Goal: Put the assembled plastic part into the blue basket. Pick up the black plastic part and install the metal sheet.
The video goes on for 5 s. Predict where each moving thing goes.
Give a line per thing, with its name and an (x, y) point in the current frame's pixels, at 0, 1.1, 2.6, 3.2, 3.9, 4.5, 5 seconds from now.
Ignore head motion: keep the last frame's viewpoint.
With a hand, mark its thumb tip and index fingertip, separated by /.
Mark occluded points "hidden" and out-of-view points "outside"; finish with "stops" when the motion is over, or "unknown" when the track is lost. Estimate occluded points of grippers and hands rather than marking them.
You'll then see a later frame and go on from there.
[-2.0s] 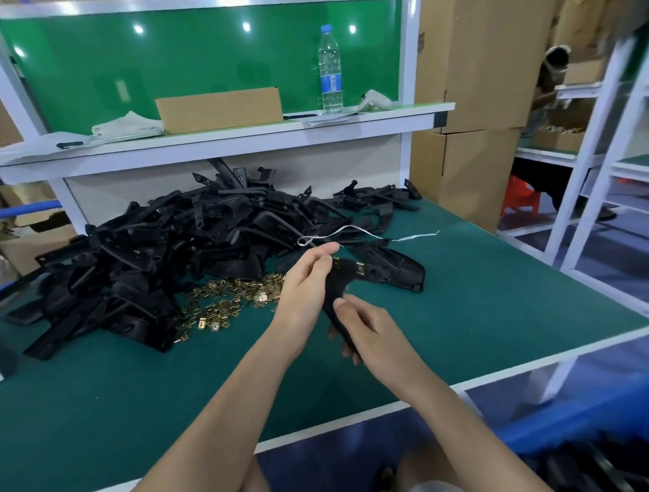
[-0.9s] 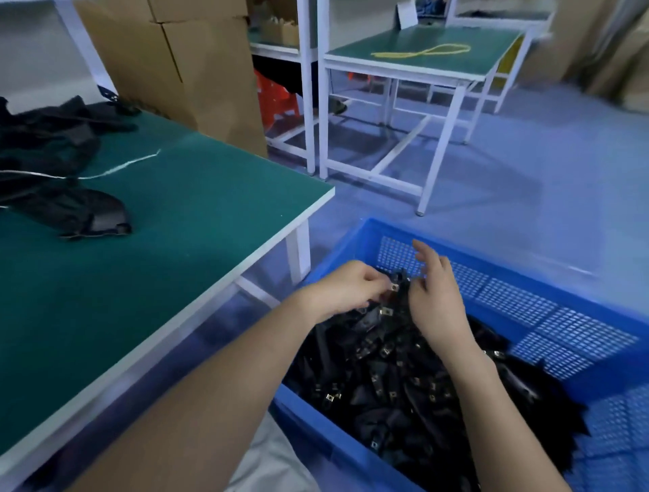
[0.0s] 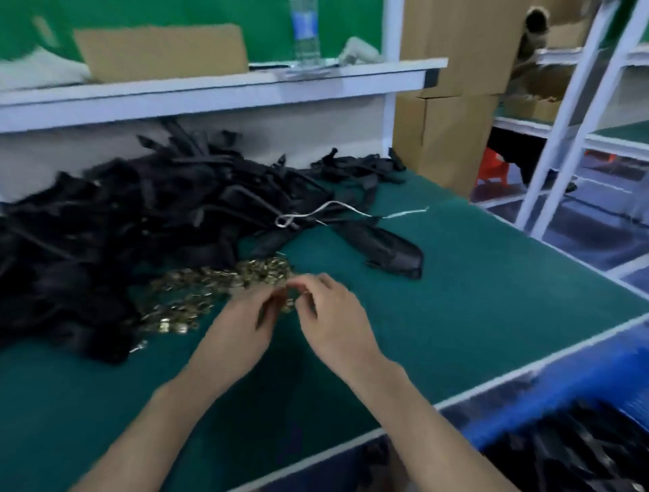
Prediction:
black plastic part: hidden hidden (303, 278) (327, 290) (279, 294) (276, 305) (274, 303)
left hand: (273, 307)/(289, 300) (57, 296)/(49, 286) (198, 303)/(180, 287) (267, 277)/(256, 257) (208, 285)/(204, 281) (235, 285)/(239, 276) (237, 282)/(243, 265)
right hand: (300, 296)/(287, 282) (252, 268)/(242, 253) (272, 233)/(276, 232) (272, 244)/(280, 256) (266, 245)/(259, 273) (269, 258)/(271, 261) (254, 252)/(266, 280)

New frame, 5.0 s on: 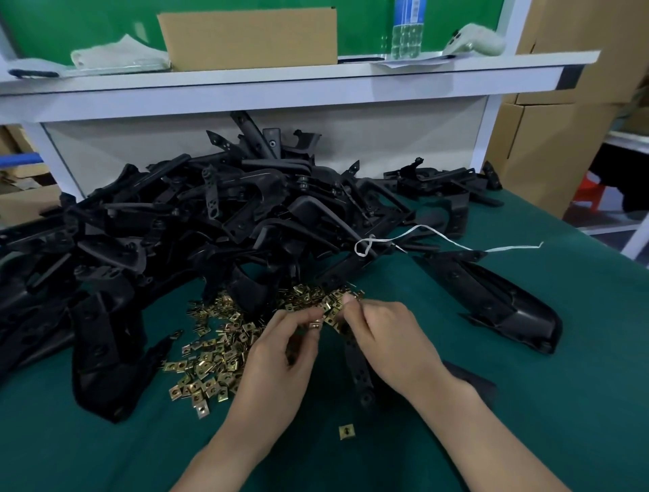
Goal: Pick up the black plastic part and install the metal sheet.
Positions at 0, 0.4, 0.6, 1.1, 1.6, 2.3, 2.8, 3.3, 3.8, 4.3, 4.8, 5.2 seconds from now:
brass metal clip: (315, 325) (331, 331) (334, 332) (338, 335) (339, 341) (341, 342) (341, 346) (342, 348) (341, 349) (344, 351) (344, 352) (347, 347)
left hand: (317, 331)/(328, 311) (328, 339)/(337, 321) (331, 340)/(337, 326) (331, 335)/(345, 343) (333, 333)/(343, 355) (332, 342)/(351, 351) (334, 345)/(351, 358) (332, 348)/(349, 359) (334, 347)/(349, 361) (339, 348)/(351, 368) (339, 351)/(346, 374) (339, 349)/(349, 368)
right hand: (344, 296)/(348, 328) (345, 293)/(358, 331) (351, 287)/(355, 327) (355, 283)/(355, 317) (355, 283)/(349, 318) (356, 282)/(346, 315) (355, 286)/(344, 319) (355, 285)/(340, 323) (352, 286)/(340, 324) (348, 291)/(336, 327) (348, 294)/(334, 325) (353, 285)/(335, 322)

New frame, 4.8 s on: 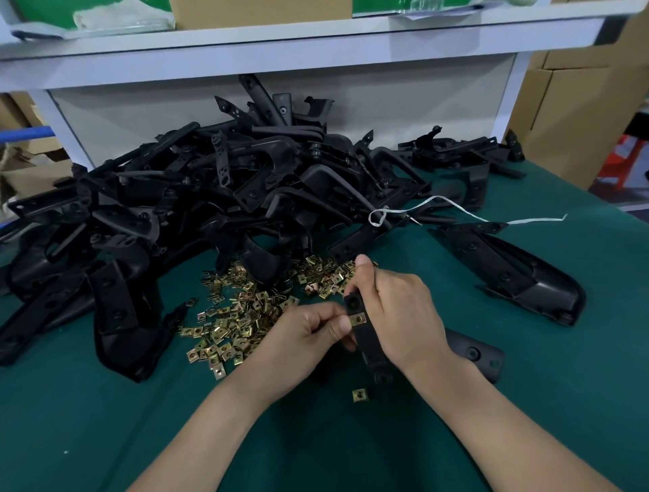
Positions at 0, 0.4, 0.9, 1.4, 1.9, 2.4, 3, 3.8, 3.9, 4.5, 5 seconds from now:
black plastic part: (370, 342) (373, 337) (379, 334) (378, 326) (368, 340) (362, 337) (363, 339) (381, 319) (380, 321) (375, 331) (376, 331)
brass metal clip: (358, 319) (361, 314) (366, 309) (368, 301) (357, 314) (352, 312) (352, 313) (373, 297) (371, 299) (366, 308) (367, 309)
left hand: (353, 318)/(360, 340) (353, 315)/(364, 334) (355, 304)/(375, 320) (362, 301)/(382, 317) (346, 306)/(376, 313) (338, 305)/(372, 304) (337, 306)/(370, 304) (280, 294)/(251, 291) (288, 308)/(246, 298) (288, 299)/(278, 291) (283, 277)/(274, 279)
right hand: (363, 260)/(348, 294) (368, 252)/(349, 290) (379, 246)/(350, 288) (383, 241)/(357, 281) (366, 254)/(352, 291) (362, 250)/(347, 289) (361, 253)/(346, 289) (387, 241)/(373, 278) (383, 244)/(376, 285) (370, 256)/(368, 287) (372, 253)/(364, 288)

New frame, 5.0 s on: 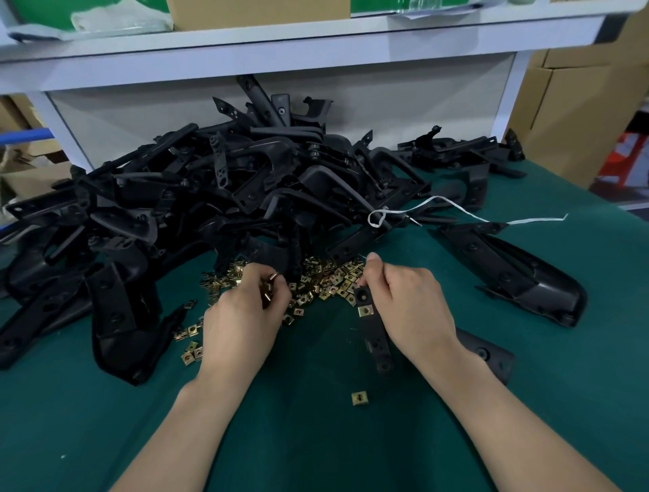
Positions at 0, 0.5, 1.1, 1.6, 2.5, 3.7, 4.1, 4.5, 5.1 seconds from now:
black plastic part: (375, 333) (376, 331) (381, 323) (380, 324) (378, 324) (388, 312) stops
brass metal clip: (366, 310) (366, 308) (371, 302) (369, 302) (369, 304) (378, 290) stops
brass metal clip: hidden hidden (292, 276) (300, 283) (307, 280) (363, 309) (375, 325) stops
left hand: (281, 279)/(272, 281) (281, 278)/(280, 264) (296, 279)/(296, 270) (294, 285)/(297, 279) (298, 285)/(306, 275) (354, 313)/(365, 301) (372, 331)/(379, 316) (362, 331)/(378, 321) (361, 328)/(381, 332)
right hand: (371, 255)/(363, 289) (373, 253)/(364, 289) (378, 248)/(366, 287) (376, 249)/(366, 289) (375, 249)/(370, 288) (395, 238)/(368, 268) stops

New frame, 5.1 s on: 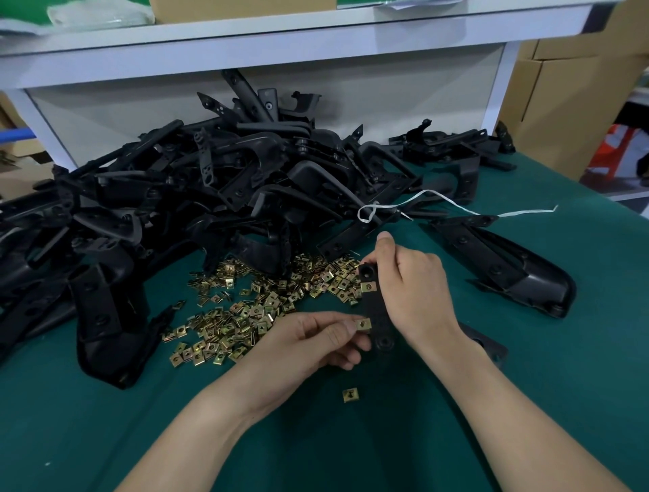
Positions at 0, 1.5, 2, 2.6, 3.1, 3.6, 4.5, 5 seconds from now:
left hand: (351, 325)/(372, 329) (356, 327)/(369, 342) (356, 322)/(371, 339) (356, 320)/(373, 339) (355, 321)/(373, 339) (356, 320)/(374, 339) (360, 326)/(373, 348) (363, 328)/(373, 350)
right hand: (385, 231)/(360, 263) (384, 232)/(360, 265) (385, 231)/(362, 264) (388, 227)/(354, 266) (391, 230)/(354, 266) (390, 231)/(353, 267) stops

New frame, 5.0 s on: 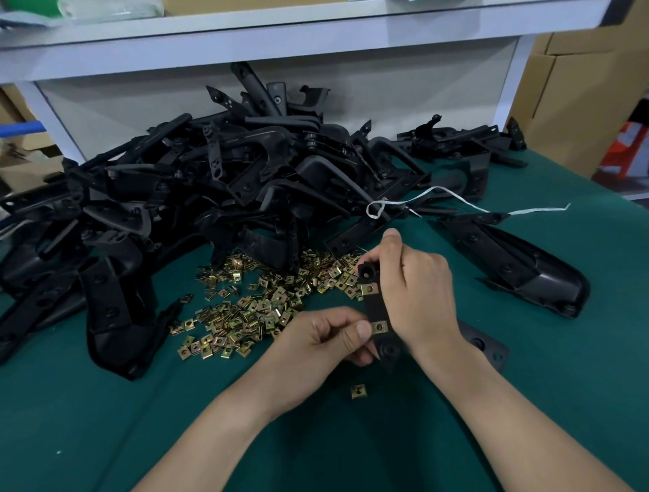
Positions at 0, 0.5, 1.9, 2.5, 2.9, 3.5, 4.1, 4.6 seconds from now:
black plastic part: (378, 310) (380, 310) (368, 319) (368, 319) (369, 316) stops
brass metal clip: (369, 289) (371, 289) (359, 300) (360, 300) (359, 297) stops
left hand: (372, 324)/(382, 347) (373, 326)/(383, 346) (376, 327)/(377, 346) (377, 328)/(380, 347) (381, 325)/(389, 333) (380, 326)/(386, 341) (380, 326)/(387, 343) (344, 293)/(391, 330)
right hand: (394, 230)/(358, 265) (396, 230)/(357, 264) (375, 240)/(352, 278) (377, 240)/(352, 277) (381, 236)/(351, 272) (381, 235)/(348, 275) stops

